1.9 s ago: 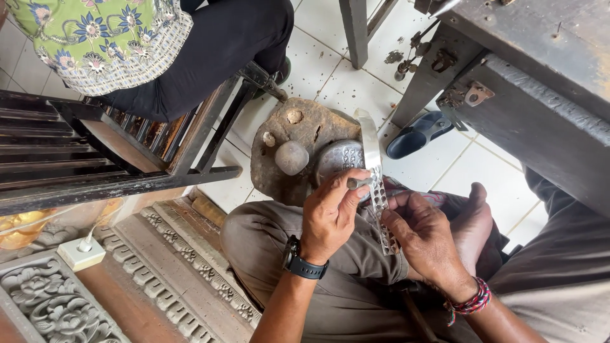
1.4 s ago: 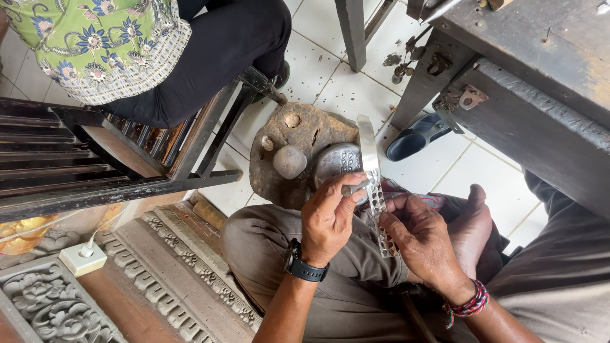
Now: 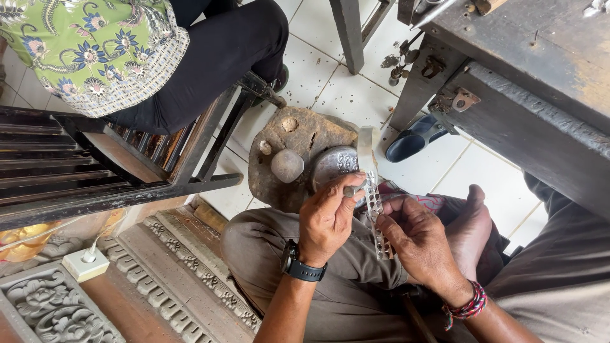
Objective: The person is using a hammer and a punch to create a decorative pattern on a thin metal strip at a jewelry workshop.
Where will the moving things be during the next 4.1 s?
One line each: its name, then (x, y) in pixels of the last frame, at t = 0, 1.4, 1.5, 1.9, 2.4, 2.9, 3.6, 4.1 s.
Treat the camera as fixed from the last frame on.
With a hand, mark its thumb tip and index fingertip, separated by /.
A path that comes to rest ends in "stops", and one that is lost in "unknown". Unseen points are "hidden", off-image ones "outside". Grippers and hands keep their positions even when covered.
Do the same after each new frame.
right hand: (380, 218)/(381, 217) (380, 220)/(382, 219) (380, 220)/(381, 219) (380, 220)/(382, 218) (380, 219)/(382, 219) (379, 220)/(381, 219) (389, 240)/(389, 246) (417, 302)/(405, 287)

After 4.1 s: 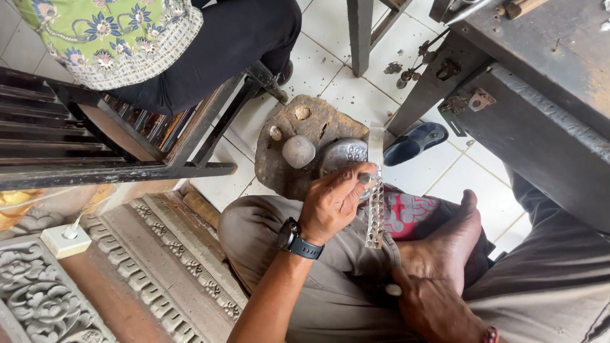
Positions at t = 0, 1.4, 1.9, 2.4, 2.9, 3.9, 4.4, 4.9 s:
perforated thin metal strip: (376, 188) (365, 195) (367, 197) (364, 200) (369, 203) (381, 190) stops
small steel punch: (366, 178) (367, 180) (370, 185) (365, 181) (374, 189) (377, 178) (372, 171) (329, 158)
wooden-handled ball-peen hammer: hidden (441, 216) (445, 187) (416, 190) (460, 200) (428, 154) (417, 161) (417, 162)
left hand: (362, 178)/(371, 173) (367, 187)/(367, 172) (369, 187)/(368, 173) (366, 184)/(369, 173) (367, 186)/(375, 174) (377, 182)/(382, 172) (376, 172)/(378, 164) (331, 165)/(341, 167)
right hand: (406, 297)/(396, 282) (453, 234)/(465, 207) (448, 203)/(469, 203) (431, 206)/(449, 205) (460, 213)/(476, 217) (388, 177)/(408, 178) (385, 184)/(399, 186) (380, 185)/(395, 185)

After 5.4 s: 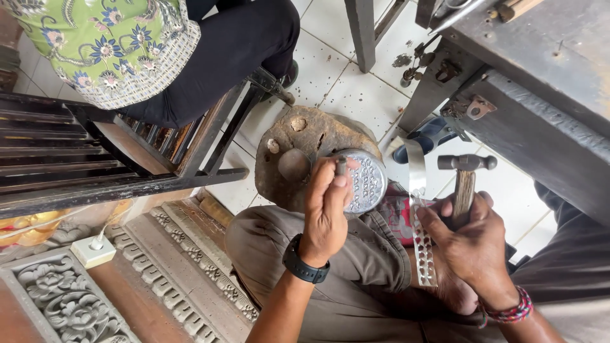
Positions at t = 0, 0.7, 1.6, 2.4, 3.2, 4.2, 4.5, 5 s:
perforated thin metal strip: (418, 210) (425, 234) (423, 235) (428, 235) (425, 242) (434, 261) (431, 267) (435, 283)
small steel punch: (341, 169) (364, 176) (372, 192) (358, 167) (360, 174) (374, 191) (384, 182) outside
wooden-handled ball-peen hammer: (464, 191) (470, 218) (466, 216) (471, 216) (467, 223) (477, 234) (468, 237) (472, 256)
left hand: (343, 178)/(357, 170) (366, 181)/(369, 169) (373, 195)/(374, 178) (355, 169)/(361, 160) (355, 192)/(376, 191) (364, 191)/(380, 186) (397, 182)/(397, 187) outside
right hand: (424, 211)/(451, 215) (428, 234)/(453, 244) (426, 234)/(452, 244) (431, 235)/(455, 244) (427, 241)/(453, 251) (436, 255)/(461, 264) (431, 260)/(457, 267) (436, 274)/(467, 289)

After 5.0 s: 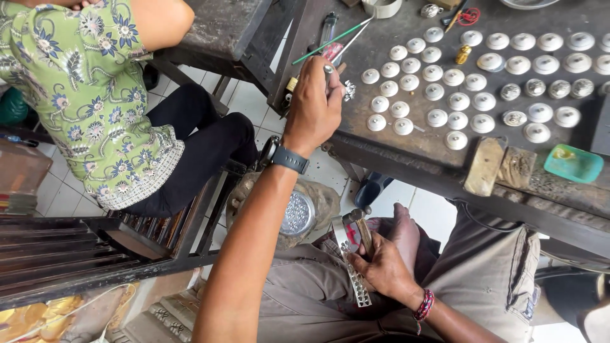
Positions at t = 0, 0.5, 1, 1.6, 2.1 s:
perforated thin metal strip: (348, 259) (355, 266) (371, 275) (339, 258) (316, 240)
small steel punch: (328, 76) (295, 106) (314, 247) (296, 236) (275, 226)
wooden-handled ball-peen hammer: (364, 233) (371, 237) (386, 244) (376, 233) (349, 237)
left hand: (337, 86)/(331, 85) (317, 101)/(307, 108) (336, 238)/(327, 251) (316, 226)/(303, 241) (291, 215)/(281, 228)
right hand: (348, 254)/(366, 256) (355, 260)/(370, 260) (368, 268)/(379, 265) (367, 245)/(373, 257) (332, 248)/(336, 250)

